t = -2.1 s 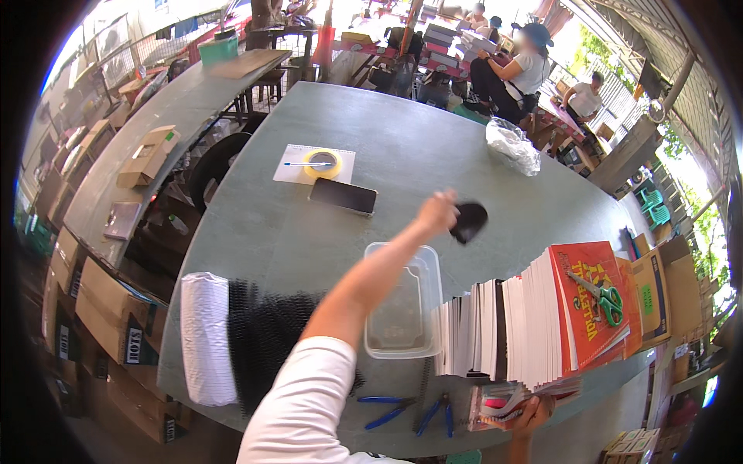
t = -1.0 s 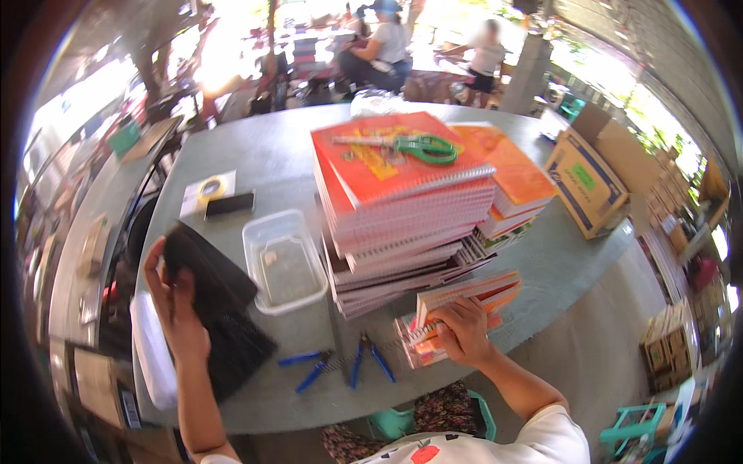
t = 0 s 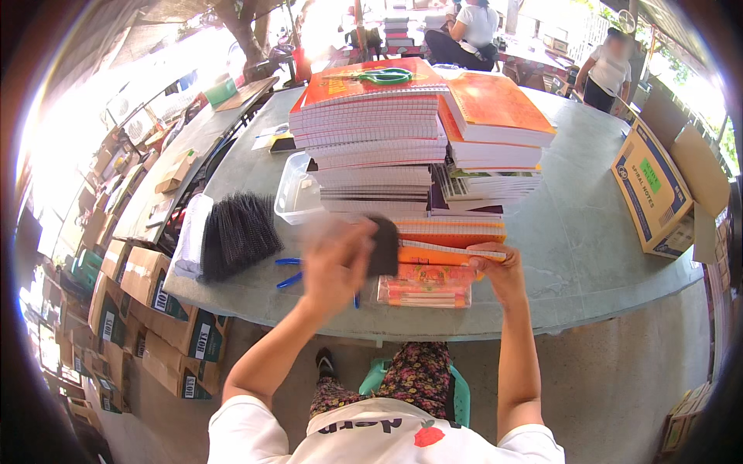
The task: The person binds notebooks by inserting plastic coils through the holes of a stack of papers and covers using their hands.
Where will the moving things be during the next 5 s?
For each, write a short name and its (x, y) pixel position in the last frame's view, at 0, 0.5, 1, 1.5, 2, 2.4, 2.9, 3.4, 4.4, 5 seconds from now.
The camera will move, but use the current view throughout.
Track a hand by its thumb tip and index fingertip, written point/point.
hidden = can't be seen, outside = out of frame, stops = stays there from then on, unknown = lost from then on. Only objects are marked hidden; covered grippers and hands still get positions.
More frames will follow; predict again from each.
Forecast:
black rubber pad: (377, 246) (398, 253) (414, 263) (437, 283) (462, 288) (386, 315) (328, 257) (328, 257) (334, 258) (297, 240)
blue-handled pliers: (356, 298) (356, 298) (356, 298) (356, 298) (356, 298) (356, 298) (356, 298) (356, 298) (356, 298) (353, 277)
left hand: (369, 251)/(372, 235) (363, 231)/(365, 212) (403, 253)/(410, 235) (432, 265)/(442, 251) (461, 258)/(470, 242) (389, 299)/(390, 282) (469, 268)/(482, 252) (491, 275)/(491, 264) (317, 253)/(312, 242) (370, 291)/(344, 274)
right hand: (469, 261)/(469, 250) (467, 262)/(467, 252) (466, 253)/(465, 246) (477, 256)/(472, 249) (490, 248)/(474, 252) (484, 255)/(479, 247) (489, 264)/(489, 254) (485, 279)/(485, 271) (489, 265)/(482, 245) (506, 260)/(503, 246)

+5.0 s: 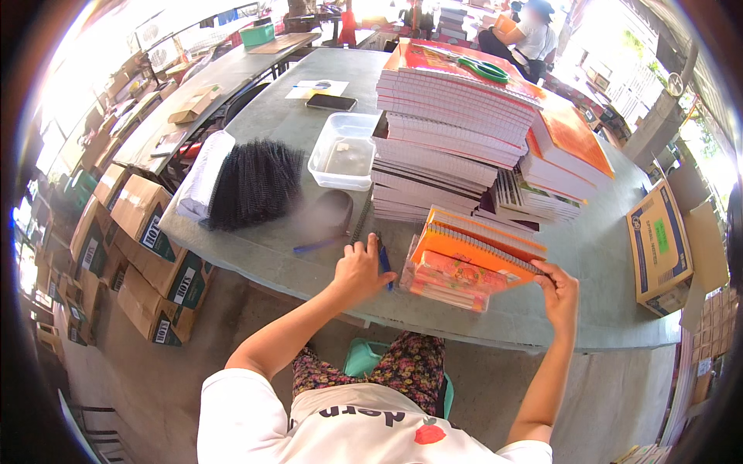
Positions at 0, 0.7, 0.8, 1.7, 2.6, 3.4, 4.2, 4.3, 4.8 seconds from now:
black rubber pad: (329, 215) (329, 215) (329, 215) (329, 215) (329, 215) (329, 215) (329, 215) (329, 215) (319, 200)
blue-handled pliers: (382, 258) (369, 271) (365, 265) (371, 271) stops
orange gymnastics notebook: (478, 255) (496, 259) (492, 263) (651, 267) (573, 300) stops
orange gymnastics notebook: hidden hidden hidden (479, 252) (479, 252) (479, 268) (489, 262) (485, 260) (485, 256)
black plastic coil: hidden hidden hidden hidden (276, 176) (377, 236) (408, 236) (401, 239) (388, 227)
left hand: (392, 274)/(368, 251) (358, 281)/(356, 262) (360, 278)/(354, 259) (366, 251)/(354, 237) (230, 177)/(236, 169) (382, 247)/(380, 230) (410, 237)/(411, 225) (389, 251)/(389, 243) (382, 208)/(385, 198)
right hand: (537, 277)/(537, 264) (430, 239)/(429, 216) (431, 260)/(431, 242) (641, 277)/(655, 264) (549, 295)/(559, 284) (432, 274)/(436, 267) (432, 248)/(431, 237) (430, 246)/(433, 237) (427, 247)/(430, 228)

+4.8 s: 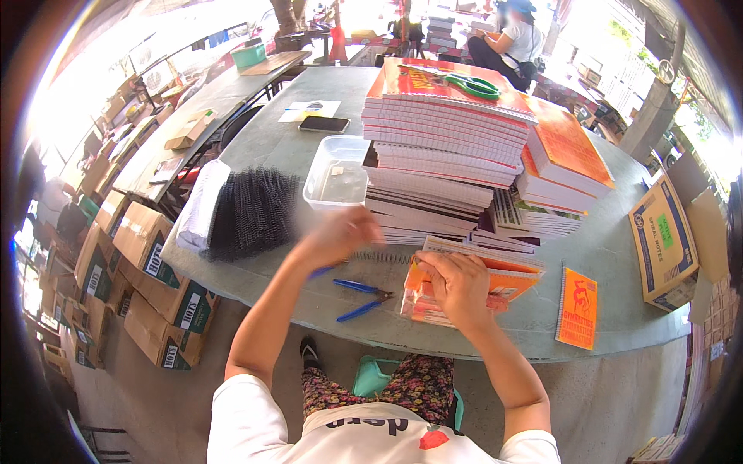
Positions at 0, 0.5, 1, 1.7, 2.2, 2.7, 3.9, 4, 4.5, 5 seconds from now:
black rubber pad: (311, 225) (296, 216) (415, 277) (390, 258) (420, 258) (454, 262) (509, 280) (495, 314) (334, 297) (325, 289)
orange gymnastics notebook: (482, 277) (478, 278) (463, 276) (456, 273) (460, 275) (467, 279) (482, 283) (442, 271) (443, 279) (439, 275)
black plastic coil: (381, 256) (376, 260) (411, 261) (397, 261) (423, 266) (440, 260) (438, 262) (433, 258) (444, 270) (436, 264)
left hand: (374, 236)/(377, 225) (282, 206)/(272, 189) (387, 270)/(392, 251) (367, 256)/(375, 235) (400, 251)/(407, 230) (418, 248)/(426, 223) (470, 257)/(477, 233) (481, 292)/(498, 276) (326, 281)/(325, 264) (498, 297)/(503, 284)
right hand: (422, 273)/(423, 255) (411, 272)/(420, 263) (467, 284)/(471, 272) (456, 277)/(454, 268) (458, 283)/(457, 267) (495, 291)/(493, 280) (513, 273)/(493, 284) (513, 273)/(498, 291) (495, 284)/(491, 274) (490, 292)/(487, 284)

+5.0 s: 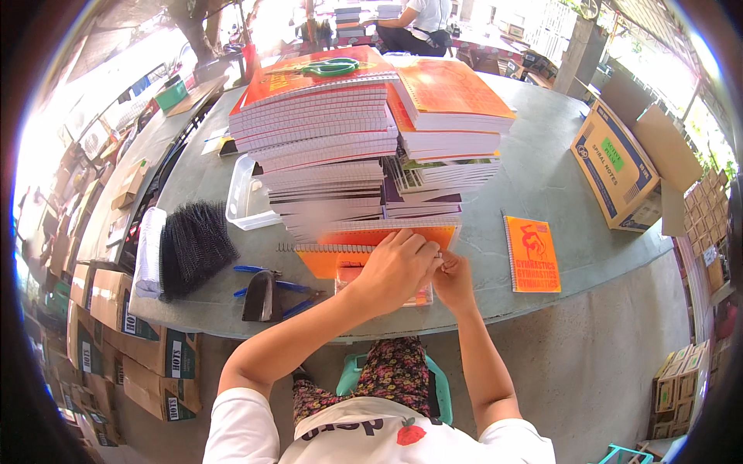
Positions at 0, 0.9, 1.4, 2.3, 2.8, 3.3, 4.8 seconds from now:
orange gymnastics notebook: (362, 258) (382, 255) (525, 242) (531, 252) (526, 246) (526, 246) hidden
black plastic coil: (354, 247) (373, 250) hidden hidden hidden hidden hidden
blue and white pen: hidden hidden hidden hidden (219, 134) (219, 134) (207, 153)
left hand: (426, 265)/(427, 250) (355, 257)/(359, 244) (505, 325)/(520, 306) (383, 313)/(388, 294) (188, 191)/(189, 186) (209, 160)/(209, 157) (225, 154)/(226, 153)
right hand: (423, 261)/(418, 254) (434, 260)/(435, 244) (538, 265)/(538, 245) (555, 258)/(560, 251) (564, 254)/(575, 242) (563, 292)/(577, 280) (229, 196)/(219, 190)

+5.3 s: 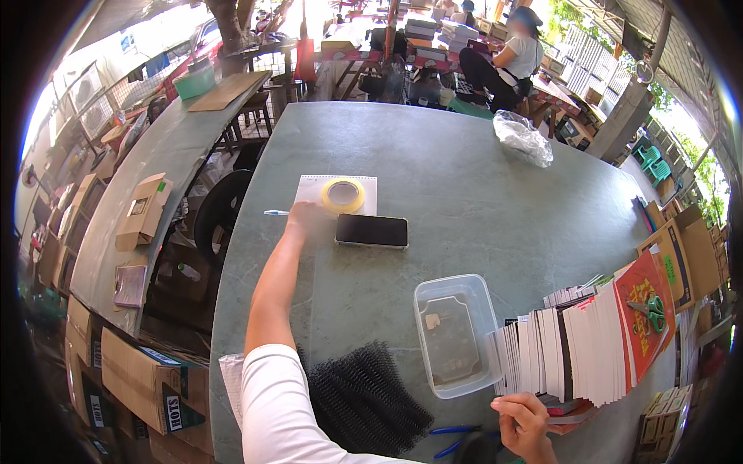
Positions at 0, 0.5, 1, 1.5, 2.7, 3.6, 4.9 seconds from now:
blue and white pen: (286, 213) (266, 262) (305, 282) (248, 187) (256, 214) (261, 214) (300, 225)
white spiral notepad: (331, 196) (305, 235) (314, 237) stops
yellow tape roll: (342, 194) (322, 230) (329, 230) stops
black smartphone: (371, 230) (364, 250) (369, 253) stops
left hand: (314, 219)/(316, 220) (297, 261)/(292, 263) (313, 258)/(319, 293) (236, 171)/(254, 178) (276, 218)/(271, 220) (280, 220)/(276, 220) (318, 245)/(312, 239)
right hand: (497, 408)/(491, 403) (425, 399)/(418, 395) (317, 315)/(322, 322) (317, 297)/(323, 299) (307, 302)/(307, 277) unknown

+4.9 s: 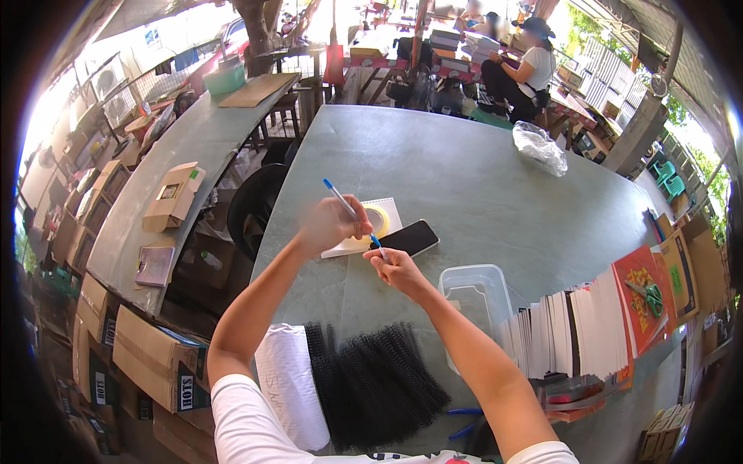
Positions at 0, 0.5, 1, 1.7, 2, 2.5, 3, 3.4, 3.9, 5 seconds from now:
black rubber pad: (479, 438) (479, 438) (479, 438) (479, 438) (479, 438) (479, 438) (479, 438) (486, 422) (490, 383) (486, 383)
blue-handled pliers: (464, 420) (464, 420) (464, 420) (464, 420) (464, 420) (464, 420) (464, 420) hidden hidden (411, 374)
blue and white pen: (351, 211) (385, 308) (409, 262) (346, 218) hidden hidden hidden hidden hidden hidden
left hand: (366, 229)/(361, 223) (380, 306)/(378, 307) (396, 266)/(391, 265) (338, 226)/(338, 218) (374, 213)/(378, 201) (381, 381)/(374, 370) (464, 432)/(461, 430) (477, 418)/(470, 409) (471, 397)/(474, 386) (398, 403)/(398, 397)
right hand: (368, 259)/(362, 260) (396, 309)/(403, 316) (504, 343)/(527, 292) (628, 430)/(635, 425) (629, 416)/(633, 411) (616, 373)/(613, 371) (585, 384)/(582, 383) (586, 388)/(584, 389) (605, 379)/(597, 369) (616, 364)/(605, 360)

